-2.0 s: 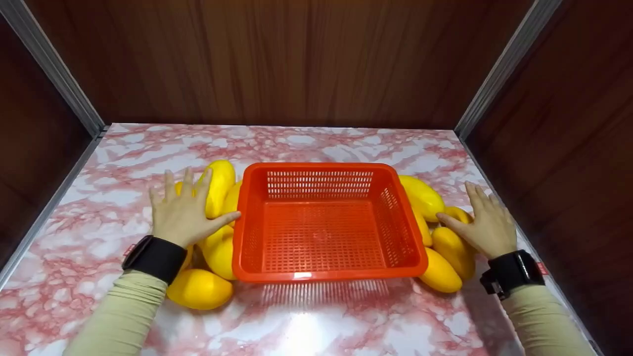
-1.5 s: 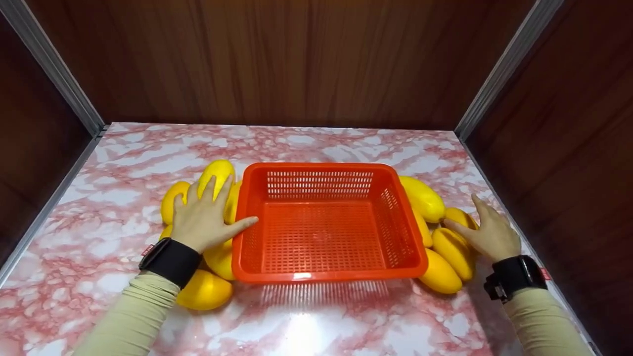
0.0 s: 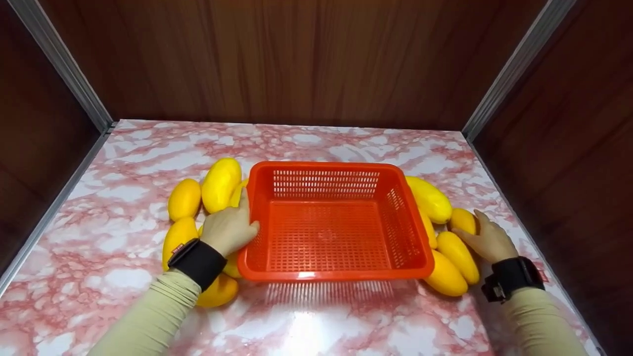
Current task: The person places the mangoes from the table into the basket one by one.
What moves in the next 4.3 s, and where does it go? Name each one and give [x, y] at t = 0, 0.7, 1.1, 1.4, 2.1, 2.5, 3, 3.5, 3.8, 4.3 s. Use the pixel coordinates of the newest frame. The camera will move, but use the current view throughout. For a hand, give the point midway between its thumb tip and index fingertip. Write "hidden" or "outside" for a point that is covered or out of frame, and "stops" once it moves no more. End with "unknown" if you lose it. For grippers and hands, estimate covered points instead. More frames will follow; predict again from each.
small orange-yellow mango: [463, 223] [464, 224] [471, 212] [464, 201] [449, 189] [438, 184] [421, 169] [388, 169] [378, 175] [365, 178]
right hand: [469, 215] [470, 216] [476, 203] [470, 192] [455, 179] [447, 172] [430, 155] [396, 155] [385, 162] [370, 167]

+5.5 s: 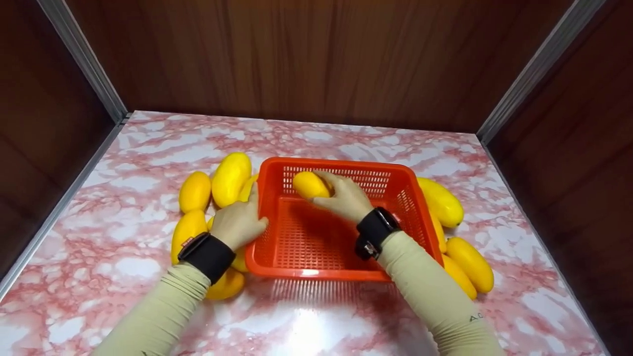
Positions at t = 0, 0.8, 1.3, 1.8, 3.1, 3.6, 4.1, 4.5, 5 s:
small orange-yellow mango: [313, 188] [305, 206] [305, 206] [307, 208] stops
right hand: [317, 182] [310, 200] [309, 202] [311, 202] [331, 176] [373, 149] [415, 147] [430, 156] [440, 173]

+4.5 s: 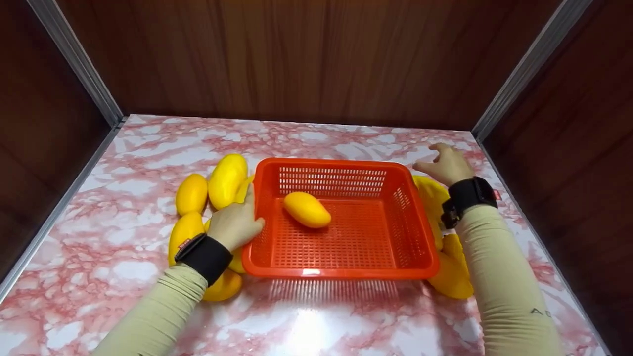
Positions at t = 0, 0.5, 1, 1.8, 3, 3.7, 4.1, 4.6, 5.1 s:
large bright yellow mango: [431, 198] [431, 198] [431, 198] [431, 196] [436, 171] [432, 146] [418, 139] [394, 141] [372, 152]
right hand: [425, 154] [436, 171] [438, 182] [435, 191] [443, 165] [443, 139] [430, 132] [406, 133] [385, 144]

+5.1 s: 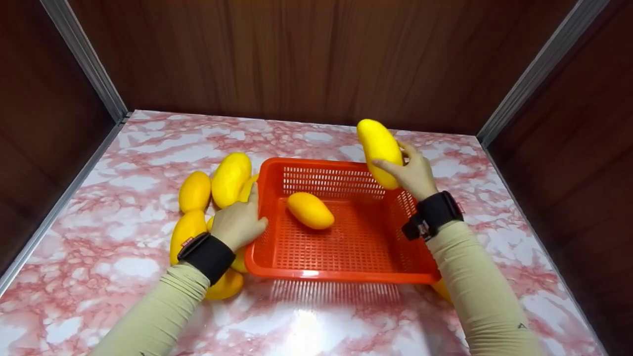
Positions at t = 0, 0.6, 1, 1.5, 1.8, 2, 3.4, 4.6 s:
large bright yellow mango: [380, 153] [365, 165] [356, 169] [347, 181] [343, 191] [342, 193] [335, 206] [335, 209]
right hand: [391, 147] [375, 157] [366, 162] [357, 172] [351, 183] [350, 185] [343, 196] [342, 201]

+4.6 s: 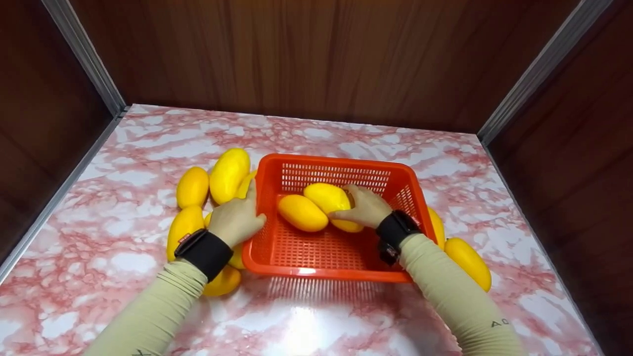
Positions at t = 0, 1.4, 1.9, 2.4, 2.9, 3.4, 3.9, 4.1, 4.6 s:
right hand: [340, 198] [363, 172] [393, 164] [427, 173] [434, 192] [432, 206] [430, 210] stops

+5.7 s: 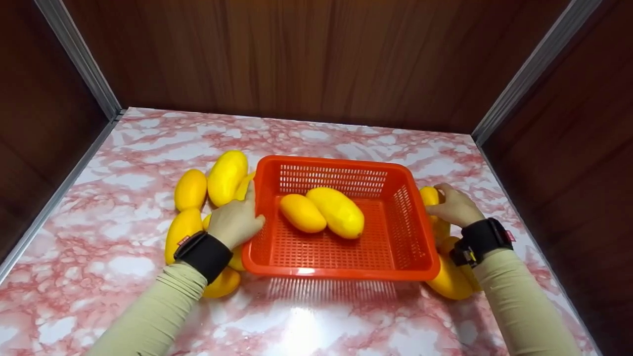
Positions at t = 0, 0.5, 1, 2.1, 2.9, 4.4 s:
small orange-yellow mango: [433, 210] [437, 200] [435, 186] [393, 177] [375, 181] [363, 196]
right hand: [432, 194] [438, 183] [436, 168] [396, 159] [380, 166] [365, 185]

